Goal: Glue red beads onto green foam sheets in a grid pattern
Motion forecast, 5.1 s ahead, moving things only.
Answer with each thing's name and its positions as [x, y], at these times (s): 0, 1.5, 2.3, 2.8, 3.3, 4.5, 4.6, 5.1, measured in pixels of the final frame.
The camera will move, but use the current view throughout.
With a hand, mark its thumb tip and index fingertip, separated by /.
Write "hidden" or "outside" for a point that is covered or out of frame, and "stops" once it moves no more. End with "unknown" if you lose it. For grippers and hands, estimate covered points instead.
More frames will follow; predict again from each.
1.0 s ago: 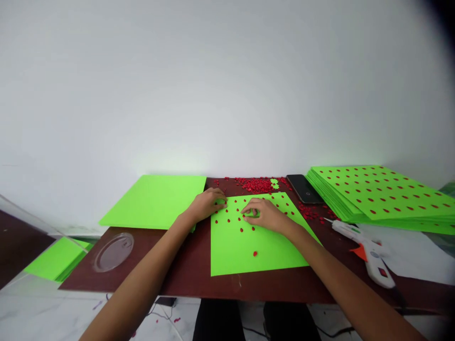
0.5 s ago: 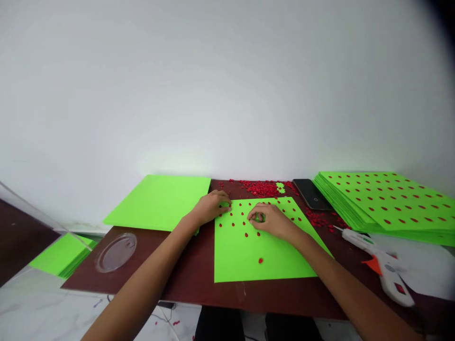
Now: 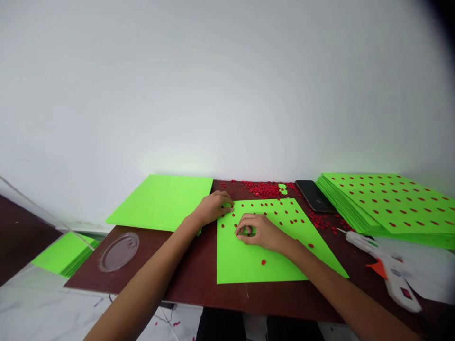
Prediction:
red bead: hidden hidden [260, 193] [249, 223] [248, 223] [225, 235] [225, 236] [225, 239]
right hand: [239, 238]/[237, 238] [261, 195]/[257, 195] [263, 195]/[259, 196] [251, 222]/[249, 224] [254, 223]/[249, 225] [228, 237]/[226, 237] stops

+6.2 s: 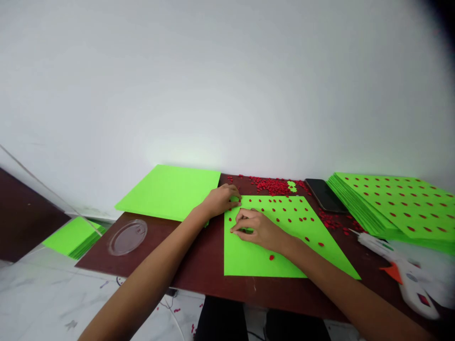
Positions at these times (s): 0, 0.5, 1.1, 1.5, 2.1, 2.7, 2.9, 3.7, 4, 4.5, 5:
white hot glue gun: [402, 263] [402, 263] [402, 263] [402, 263] [369, 240] [330, 233] [329, 233] [329, 232] [331, 235] [344, 227] [351, 230]
left hand: [239, 203]/[241, 202] [239, 203]/[240, 202] [239, 203]/[241, 201] [240, 201]/[241, 200] [255, 204]/[257, 201] [263, 207]/[261, 204] stops
right hand: [235, 232]/[232, 234] [240, 227]/[231, 227] [304, 199]/[295, 194] [398, 283]/[419, 290] [354, 254]/[346, 254] [323, 246]/[335, 260] [322, 246]/[335, 259] [323, 245]/[337, 260] [324, 246]/[332, 259] [332, 238]/[343, 254] [343, 237]/[346, 255]

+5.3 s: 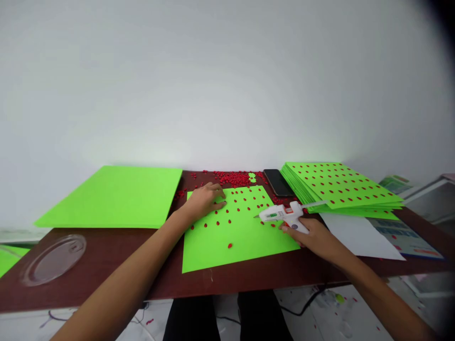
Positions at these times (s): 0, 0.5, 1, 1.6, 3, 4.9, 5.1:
white hot glue gun: [287, 216] [285, 216] [285, 216] [286, 217] [298, 216] [328, 228] [326, 228]
right hand: [282, 227]/[295, 239] [283, 229]/[289, 237] [283, 228]/[291, 238] [285, 229]/[290, 237] [292, 225]/[304, 238] [329, 235]/[335, 238] [322, 228]/[333, 233]

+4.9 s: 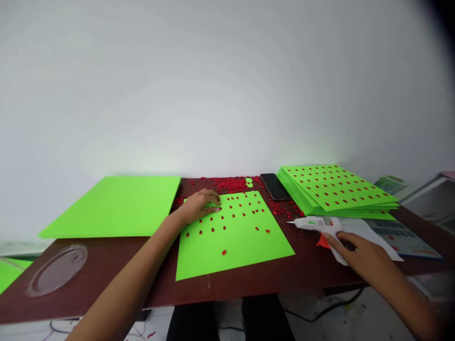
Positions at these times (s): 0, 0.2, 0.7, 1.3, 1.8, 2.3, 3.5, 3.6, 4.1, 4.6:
red bead: [224, 252] [224, 252] [224, 252] [224, 252] [224, 252] [224, 252] [224, 252] [224, 252] [224, 252] [214, 262]
red bead: [267, 231] [267, 231] [263, 235] [263, 234] [263, 237] [255, 226] stops
right hand: [326, 239]/[333, 242] [318, 232]/[330, 237] [267, 236]/[267, 242] [267, 237]/[263, 239] [265, 237]/[262, 239] [255, 225]/[253, 227] [258, 227]/[259, 235] [257, 228]/[259, 235] [229, 256]/[222, 253] [218, 262]/[210, 262]

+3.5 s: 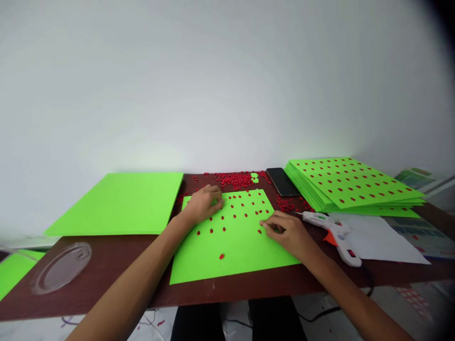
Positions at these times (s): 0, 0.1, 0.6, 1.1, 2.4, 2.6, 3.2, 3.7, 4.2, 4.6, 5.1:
red bead: [222, 256] [222, 256] [222, 256] [218, 264] [252, 251] [256, 245] [257, 245] [249, 225] stops
right hand: [265, 224]/[265, 232] [264, 225]/[265, 233] [234, 255]/[226, 252] [222, 261]/[214, 260] [255, 249]/[251, 256] [257, 241]/[255, 248] [262, 247]/[253, 244] [253, 225]/[248, 224] [251, 226]/[245, 224] [255, 226]/[247, 227] [253, 228]/[250, 230]

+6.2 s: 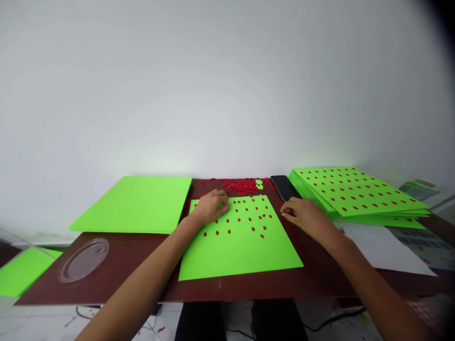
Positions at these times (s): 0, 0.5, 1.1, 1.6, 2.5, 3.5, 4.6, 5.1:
white hot glue gun: [338, 238] [338, 238] [338, 238] [338, 238] [338, 238] [338, 237] [315, 231] [314, 230]
red bead: [282, 212] [251, 242] [251, 240] [241, 229] stops
right hand: [283, 215]/[280, 217] [255, 243]/[252, 246] [252, 240]/[250, 240] [242, 231]/[241, 231] [246, 230]/[242, 233] [329, 238]/[342, 238] [307, 240]/[320, 251] [310, 240]/[320, 251]

